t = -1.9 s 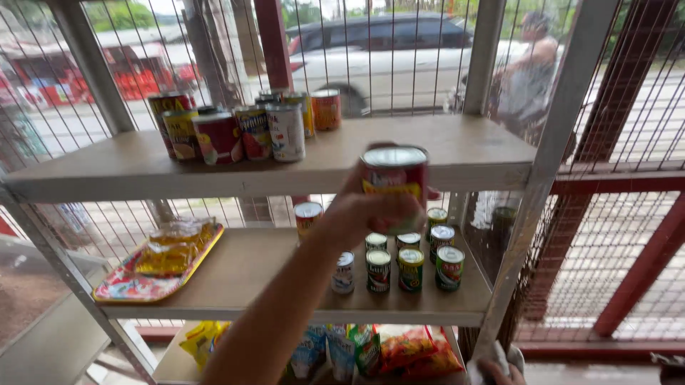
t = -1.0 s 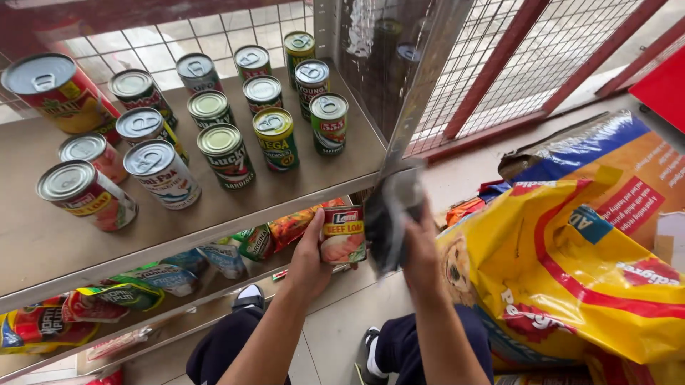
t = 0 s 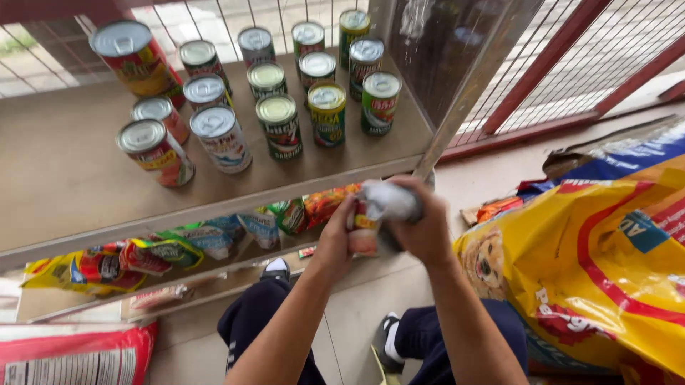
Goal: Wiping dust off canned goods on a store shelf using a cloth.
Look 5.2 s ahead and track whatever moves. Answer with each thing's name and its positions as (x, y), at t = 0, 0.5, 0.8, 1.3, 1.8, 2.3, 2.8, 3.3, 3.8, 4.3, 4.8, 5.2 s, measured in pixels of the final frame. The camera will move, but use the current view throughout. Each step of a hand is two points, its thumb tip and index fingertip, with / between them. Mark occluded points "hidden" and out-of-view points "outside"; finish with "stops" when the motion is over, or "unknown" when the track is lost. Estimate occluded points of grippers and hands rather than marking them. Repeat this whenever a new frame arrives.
red Lami beef loaf can: (363, 227) (370, 229) (359, 228) (363, 223) (356, 222) (353, 223) (355, 229) (353, 217) (358, 215) (358, 222) (358, 229) (356, 223)
grey cloth: (390, 211) (406, 199) (395, 214) (422, 193) (402, 211) (403, 208) (390, 214) (376, 233) (379, 224) (371, 230) (390, 213) (390, 209)
left hand: (353, 195)/(371, 202) (358, 198)/(374, 201) (343, 195)/(372, 208) (332, 190)/(369, 206) (333, 192)/(362, 199) (337, 196)/(363, 205) (345, 199)/(368, 207) stops
right hand: (378, 218)/(390, 179) (394, 200)/(407, 174) (380, 219)/(396, 187) (403, 192)/(420, 177) (372, 222)/(406, 175) (391, 209)/(435, 183) (380, 222)/(391, 187) (375, 241)/(373, 193) (368, 241)/(376, 185) (366, 240)/(374, 185) (379, 222)/(390, 182) (377, 225)/(402, 170)

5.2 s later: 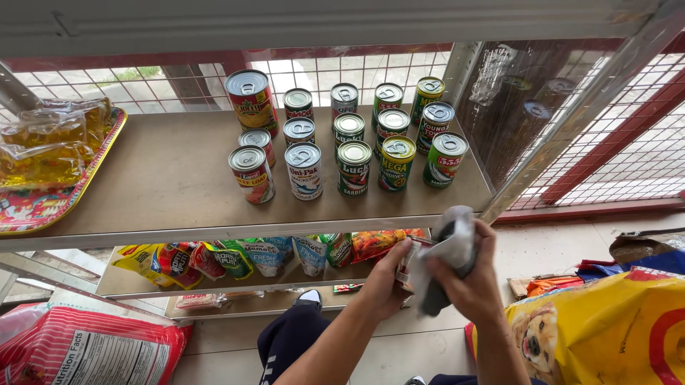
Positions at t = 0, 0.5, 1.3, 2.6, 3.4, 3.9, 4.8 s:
red Lami beef loaf can: (408, 265) (399, 266) (405, 267) (403, 265) (396, 263) (392, 262) (405, 266)
grey cloth: (444, 257) (433, 259) (451, 249) (438, 254) (417, 271) (423, 250) (446, 243)
left hand: (404, 242)/(426, 249) (397, 238)/(419, 248) (397, 240)/(410, 244) (400, 239)/(410, 248) (395, 241)/(409, 244) (386, 235)/(405, 240) (398, 239)/(412, 240)
right hand: (430, 271)/(460, 223) (429, 259)/(445, 234) (438, 248)/(480, 232) (433, 256)/(453, 234) (409, 276)/(435, 231) (422, 252)/(438, 229) (432, 249)/(453, 224)

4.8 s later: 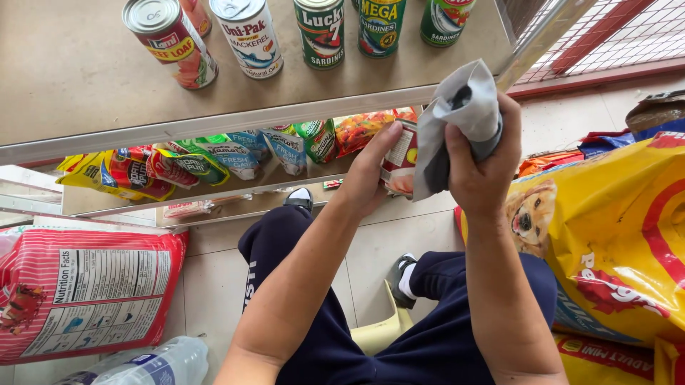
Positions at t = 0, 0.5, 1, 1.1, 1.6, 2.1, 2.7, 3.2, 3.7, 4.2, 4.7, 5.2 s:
red Lami beef loaf can: (401, 158) (405, 157) (408, 156) (406, 146) (396, 131) (404, 119) (406, 107) (398, 120) (403, 135) (389, 112) (392, 136) (387, 120)
grey cloth: (457, 123) (416, 153) (471, 120) (469, 118) (423, 153) (483, 91) (441, 112) (438, 123) (462, 112) (412, 145) (447, 123) (415, 143)
left hand: (393, 125)/(410, 125) (388, 123)/(404, 127) (400, 126)/(417, 131) (396, 130)/(411, 133) (390, 126)/(408, 118) (386, 123)/(415, 94) (397, 141)/(406, 98) (374, 117)/(403, 106) (381, 123)/(392, 91) (375, 122)/(388, 98) stops
right hand: (438, 133)/(470, 95) (413, 159)/(436, 104) (459, 120)/(486, 91) (444, 134)/(477, 92) (410, 160)/(450, 95) (461, 100)/(532, 56) (415, 150)/(469, 68) (419, 144)/(460, 79) (437, 124)/(468, 79) (397, 166)/(442, 95) (424, 129)/(464, 93) (399, 149)/(453, 96)

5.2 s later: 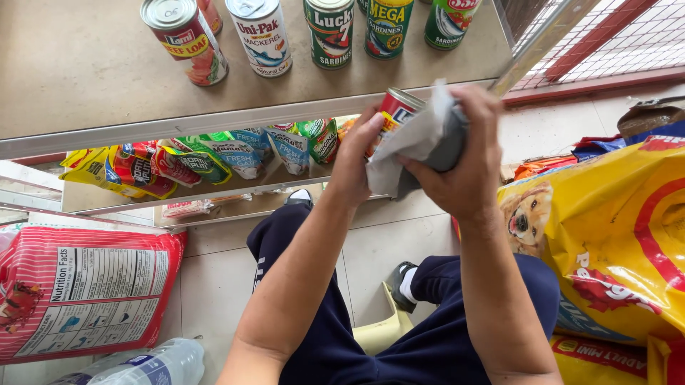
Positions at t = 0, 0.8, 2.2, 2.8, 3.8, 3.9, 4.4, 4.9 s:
red Lami beef loaf can: (393, 121) (393, 120) (400, 137) (402, 142) (403, 135) (407, 132) (409, 129) (403, 133)
grey cloth: (422, 141) (417, 143) (427, 161) (461, 127) (454, 123) (455, 130) (435, 138) (441, 137)
left hand: (379, 120)/(395, 101) (388, 126)/(396, 102) (390, 123)/(402, 109) (390, 116)/(407, 111) (384, 117)/(400, 106) (389, 121)/(398, 101) (399, 129)/(401, 94) (398, 121)/(417, 101)
right hand: (405, 147)/(458, 97) (401, 154)/(443, 84) (403, 169)/(433, 102) (424, 140)/(465, 92) (436, 128)/(461, 87) (428, 140)/(449, 94) (424, 142)/(453, 92) (428, 126)/(460, 103)

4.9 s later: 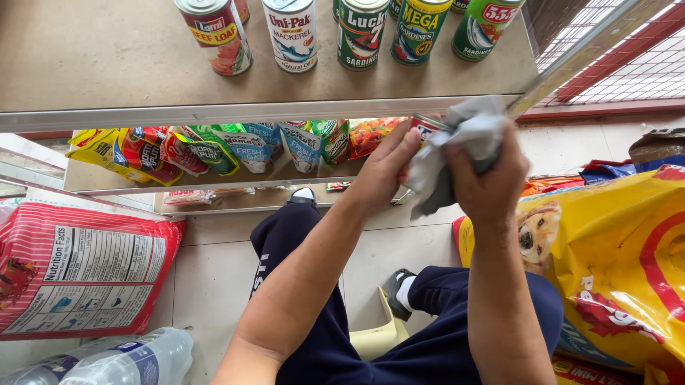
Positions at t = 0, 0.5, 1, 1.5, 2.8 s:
red Lami beef loaf can: (420, 144) (441, 165) (415, 172) (425, 164) (389, 144)
grey cloth: (458, 152) (518, 158) (475, 152) (498, 138) (416, 157)
left hand: (417, 133)/(436, 115) (437, 137)/(459, 118) (411, 150)/(429, 123) (412, 140)/(429, 114) (385, 125)/(406, 144)
right hand: (447, 140)/(480, 121) (508, 139)/(536, 137) (462, 149)/(488, 127) (475, 144)/(518, 122) (387, 179)/(416, 127)

